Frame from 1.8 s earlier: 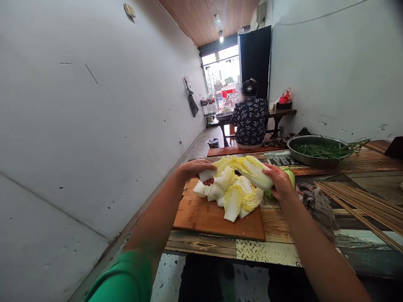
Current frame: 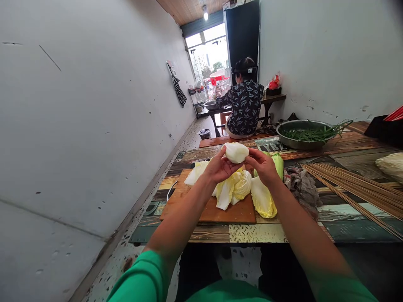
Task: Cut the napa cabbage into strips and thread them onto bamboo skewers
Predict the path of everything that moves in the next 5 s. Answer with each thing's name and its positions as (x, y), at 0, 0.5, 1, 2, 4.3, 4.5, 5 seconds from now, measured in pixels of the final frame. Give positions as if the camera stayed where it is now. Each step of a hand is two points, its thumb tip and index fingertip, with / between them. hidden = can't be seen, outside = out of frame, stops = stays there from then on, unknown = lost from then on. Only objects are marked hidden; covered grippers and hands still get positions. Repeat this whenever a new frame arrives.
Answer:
napa cabbage heart: (236, 152) (236, 154) (236, 158) (241, 159) (190, 198) stops
black cleaver: hidden hidden hidden hidden (215, 117) (213, 160) (213, 193)
left hand: (224, 146)/(237, 150) (226, 149)/(235, 150) (246, 162)/(236, 149) (225, 157)/(231, 153) (193, 203)/(186, 195) (194, 202)/(187, 198) (193, 202)/(187, 199)
right hand: (244, 158)/(243, 149) (243, 160)/(242, 149) (242, 158)/(235, 159) (241, 160)/(239, 159) (215, 139)/(221, 134) (206, 164)/(214, 167) (212, 194)/(216, 199)

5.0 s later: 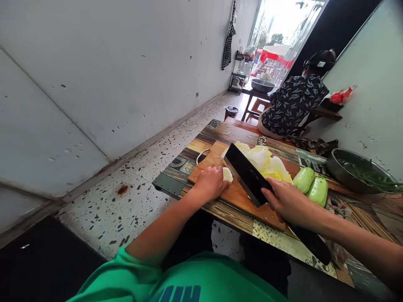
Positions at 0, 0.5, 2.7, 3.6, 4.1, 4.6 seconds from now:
napa cabbage heart: (225, 174) (225, 174) (283, 159) (281, 155) stops
black cleaver: (259, 186) (259, 188) (323, 184) (330, 184) (332, 187) (333, 190)
round cabbage stem end: hidden hidden (224, 175) (230, 175) (208, 175) hidden
left hand: (228, 181)/(220, 174) (229, 182)/(220, 174) (282, 159)/(296, 154) (237, 183)/(225, 172) (215, 180)/(210, 175) (212, 174)/(212, 172)
right hand: (262, 188)/(265, 195) (258, 189)/(262, 194) (336, 199)/(335, 197) (332, 193)/(341, 191) (258, 275)/(252, 265) unknown

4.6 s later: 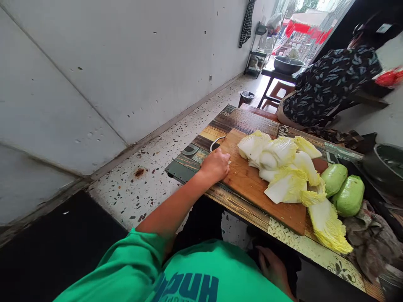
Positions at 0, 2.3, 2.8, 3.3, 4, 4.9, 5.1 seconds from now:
wooden cutting board: (264, 179) (264, 179) (264, 179) (264, 179) (260, 179) (274, 179) (274, 179)
large yellow cabbage leaf: (329, 226) (329, 226) (329, 226) (329, 226) (332, 228) (278, 161) (276, 162)

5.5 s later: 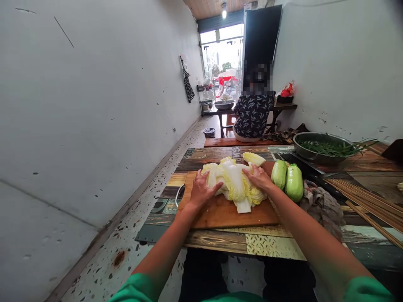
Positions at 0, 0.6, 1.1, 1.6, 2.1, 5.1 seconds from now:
black cleaver: (305, 170) (305, 170) (305, 170) (305, 170) (305, 170) (332, 155)
pile of napa cabbage leaves: (233, 181) (230, 181) (224, 183) (201, 189) (202, 188) (211, 184)
large yellow cabbage leaf: (234, 180) (231, 180) (227, 185) (199, 192) (198, 193) (208, 190)
left hand: (222, 183)/(209, 172) (227, 187)/(213, 171) (200, 184)/(191, 172) (191, 181)/(187, 175) (194, 186)/(178, 175) (260, 218)/(260, 218)
right hand: (244, 169)/(253, 165) (236, 169)/(247, 163) (231, 169)/(240, 165) (201, 171)/(210, 170) (224, 169)/(224, 168) (330, 190)/(335, 188)

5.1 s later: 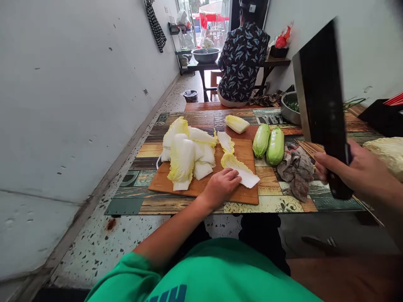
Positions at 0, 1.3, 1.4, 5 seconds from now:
black cleaver: (324, 109) (250, 173) (248, 174) hidden
long cabbage leaf: (240, 169) (241, 177) (240, 178) hidden
right hand: (311, 149)/(316, 148) (262, 181)/(264, 185) (258, 179)/(260, 183) unknown

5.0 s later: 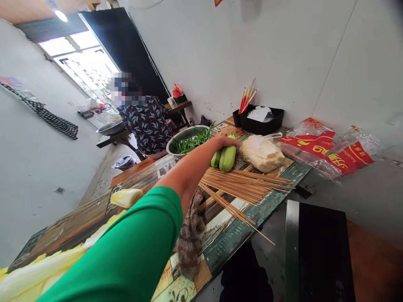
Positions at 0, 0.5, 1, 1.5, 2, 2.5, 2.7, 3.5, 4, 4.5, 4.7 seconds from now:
black cleaver: hidden hidden outside (122, 285) (155, 253) (156, 252) (148, 250) (111, 244) (111, 239) (161, 205) (152, 214)
long cabbage leaf: hidden (108, 287) (118, 268) outside outside stops
small cabbage leaf: (81, 248) (81, 248) (81, 248) (81, 248) (99, 238) (116, 229) (113, 232) (102, 254) (104, 252) (52, 286) (52, 286)

